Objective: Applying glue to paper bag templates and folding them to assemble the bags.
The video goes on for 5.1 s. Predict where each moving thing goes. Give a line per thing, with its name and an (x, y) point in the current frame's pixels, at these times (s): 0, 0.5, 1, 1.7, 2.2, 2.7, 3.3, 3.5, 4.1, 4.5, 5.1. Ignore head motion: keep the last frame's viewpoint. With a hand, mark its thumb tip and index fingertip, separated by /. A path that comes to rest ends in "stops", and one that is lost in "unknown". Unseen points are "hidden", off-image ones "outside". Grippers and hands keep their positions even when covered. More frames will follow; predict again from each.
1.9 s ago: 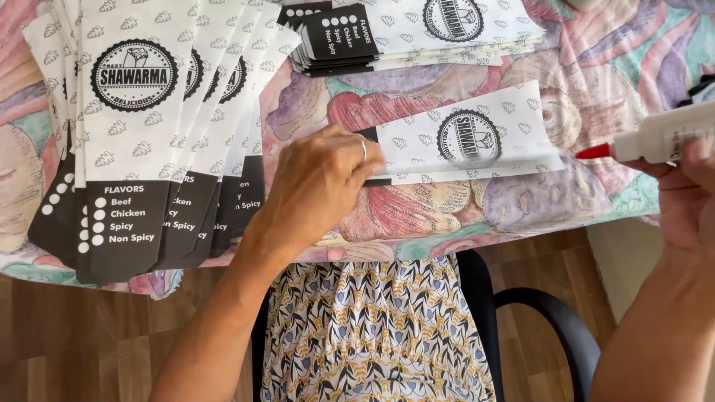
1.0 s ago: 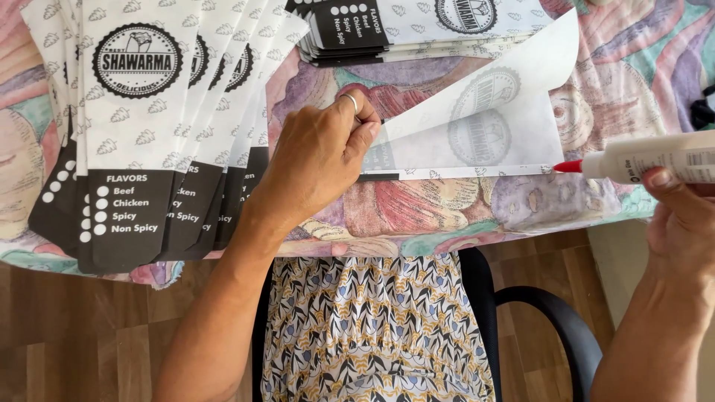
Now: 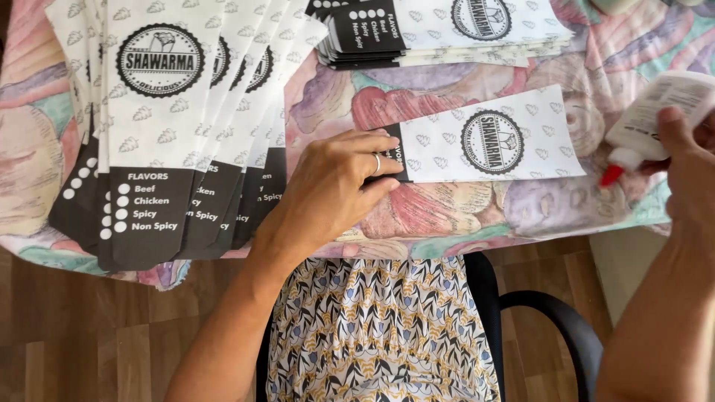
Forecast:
white glue bottle with red tip: (659, 121) (644, 114) (644, 114) (644, 114) (644, 114) (644, 114) (644, 114) (644, 114) (641, 121) (706, 141) (670, 160)
shawarma paper bag: (464, 145) (458, 140) (455, 139) (451, 139) (458, 139) (457, 141) (449, 183) (354, 114) (183, 91) stops
shawarma paper bag: (450, 21) (450, 21) (450, 21) (450, 21) (450, 21) (450, 21) (450, 21) (475, 17) (465, 137) (462, 134) (464, 119)
left hand: (396, 187)/(401, 163) (387, 186)/(394, 168) (386, 184)/(392, 168) (386, 190)/(397, 173) (463, 158)/(474, 111) (416, 171)/(363, 119) (410, 232)/(403, 198) (283, 157)/(270, 188) (384, 174)/(391, 151) (386, 165)/(391, 154) (388, 150)/(375, 169)
right hand: (670, 106)/(681, 96) (536, 183)/(530, 169) (536, 179)/(533, 168) (489, 164)/(476, 96) (494, 170)/(490, 86) (510, 178)/(538, 73) (511, 48)/outside (521, 40)/(505, 72) (635, 137)/(677, 102) outside/(696, 138) (705, 176)/outside

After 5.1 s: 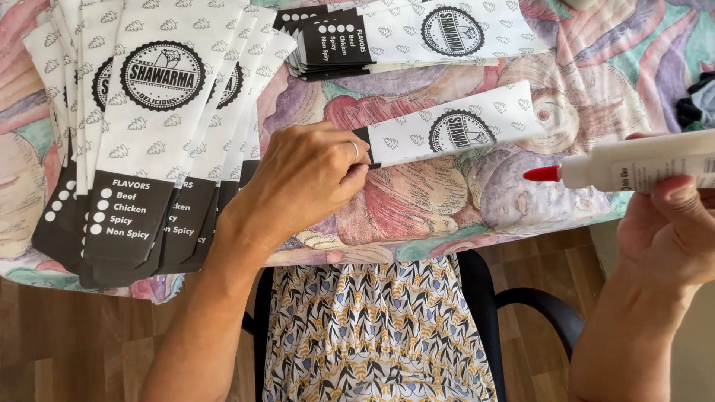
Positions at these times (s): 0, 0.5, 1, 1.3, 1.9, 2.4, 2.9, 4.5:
white glue bottle with red tip: (642, 163) (583, 157) (649, 162) (558, 168) (419, 207) (668, 175) (640, 145) (693, 159)
shawarma paper bag: (433, 132) (437, 145) (435, 144) (432, 147) (431, 146) (429, 147) (304, 119) (157, 112)
shawarma paper bag: (422, 35) (422, 35) (422, 35) (422, 35) (422, 35) (422, 35) (422, 35) (443, 149)
left hand: (362, 164)/(350, 184) (370, 154)/(360, 144) (367, 143)/(356, 143) (357, 138)/(353, 140) (362, 203)/(369, 179) (378, 239)/(368, 198) (242, 184)/(220, 165) (368, 170)/(363, 166)
right hand: (682, 177)/outside (576, 177)/(634, 154) (653, 166)/(671, 171) (552, 183)/(611, 161) (428, 218)/(423, 165) (674, 158)/(674, 152) (476, 73)/(462, 22) outside/(713, 162)

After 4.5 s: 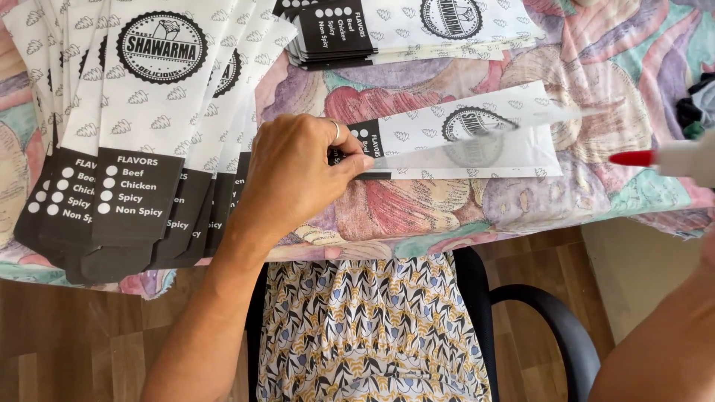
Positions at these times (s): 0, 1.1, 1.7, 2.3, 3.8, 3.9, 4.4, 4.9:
white glue bottle with red tip: (687, 157) (462, 156) (663, 121) (638, 126) stops
shawarma paper bag: (445, 143) (440, 125) (440, 142) (444, 142) (438, 140) stops
left hand: (369, 163)/(364, 158) (362, 136)/(350, 136) (349, 186)/(357, 164) (347, 186)/(347, 179) (345, 185)/(356, 170) (384, 164)/(417, 115) (386, 169)/(345, 123) (385, 174)/(336, 122)
right hand: (710, 183)/(706, 161) (461, 174)/(488, 155) (691, 110)/(698, 91) (531, 183)/(529, 171) (475, 175)/(472, 88) (475, 173)/(471, 87) (487, 176)/(497, 80) (467, 170)/(472, 81)

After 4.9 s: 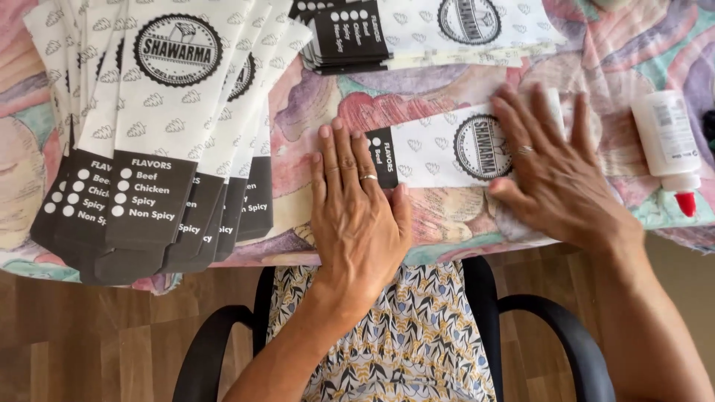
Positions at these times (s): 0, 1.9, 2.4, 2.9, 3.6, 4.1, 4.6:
white glue bottle with red tip: (667, 143) (708, 152) (691, 156) (675, 159) (448, 168) (684, 115) (668, 129)
shawarma paper bag: (456, 150) (173, 120) stops
shawarma paper bag: (439, 25) (461, 142) (464, 143) (466, 143) (472, 125) (457, 137) (452, 134)
left hand: (402, 184)/(355, 131) (390, 184)/(393, 170) (399, 165)/(390, 157) (385, 142)/(384, 147) (380, 145)/(379, 151) (358, 197)/(378, 179) (371, 212)/(375, 189)
right hand: (489, 185)/(495, 91) outside (714, 179)/outside (675, 168)/(712, 146) (448, 186)/(481, 175) outside/(707, 92) (463, 249)/(455, 140)

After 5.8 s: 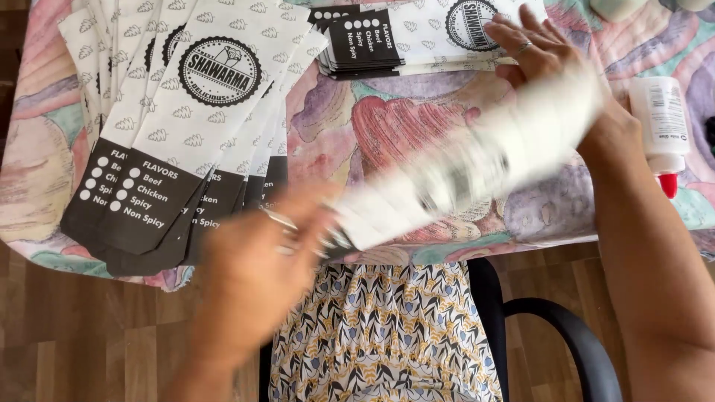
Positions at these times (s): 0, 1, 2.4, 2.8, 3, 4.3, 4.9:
white glue bottle with red tip: (660, 127) (693, 139) (618, 144) (424, 159) (493, 147) (644, 130) (644, 130)
shawarma paper bag: (436, 184) (212, 112) (212, 112) (212, 112) (212, 112) hidden hidden
shawarma paper bag: (445, 31) (453, 143) (455, 138) (474, 112) (438, 133) (197, 101) (192, 103)
shawarma paper bag: hidden (451, 34) (451, 34) (451, 34) (451, 34) (448, 44) (459, 143)
left hand: (322, 213)/(320, 212) (395, 191)/(392, 168) (383, 145)/(374, 151) (378, 138)/(373, 147) (379, 169)/(389, 156) (147, 134)/(103, 116) (398, 199)/(403, 172)
right hand: (531, 81)/(516, 51) outside (606, 157)/(642, 145) (426, 179)/(443, 154) (492, 162)/(479, 132) (514, 67)/(460, 54) (632, 131)/(693, 95)

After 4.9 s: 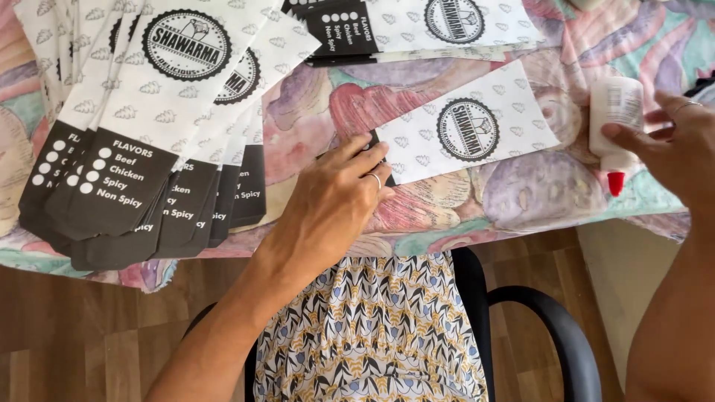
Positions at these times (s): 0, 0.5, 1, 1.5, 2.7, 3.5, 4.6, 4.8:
white glue bottle with red tip: (616, 125) (628, 129) (642, 134) (655, 128) (589, 178) (638, 125) (652, 149) (654, 152)
shawarma paper bag: (440, 137) (444, 128) (449, 139) (446, 139) (441, 146) (145, 102) (149, 90) (149, 90)
shawarma paper bag: (423, 23) (423, 23) (423, 23) (423, 23) (423, 23) (424, 40) (452, 135) (452, 142)
left hand: (382, 195)/(386, 168) (383, 175)/(376, 171) (383, 165)/(378, 164) (379, 155)/(377, 166) (394, 244)/(386, 201) (123, 155)/(103, 133) (395, 173)/(386, 166) (397, 163)/(382, 159)

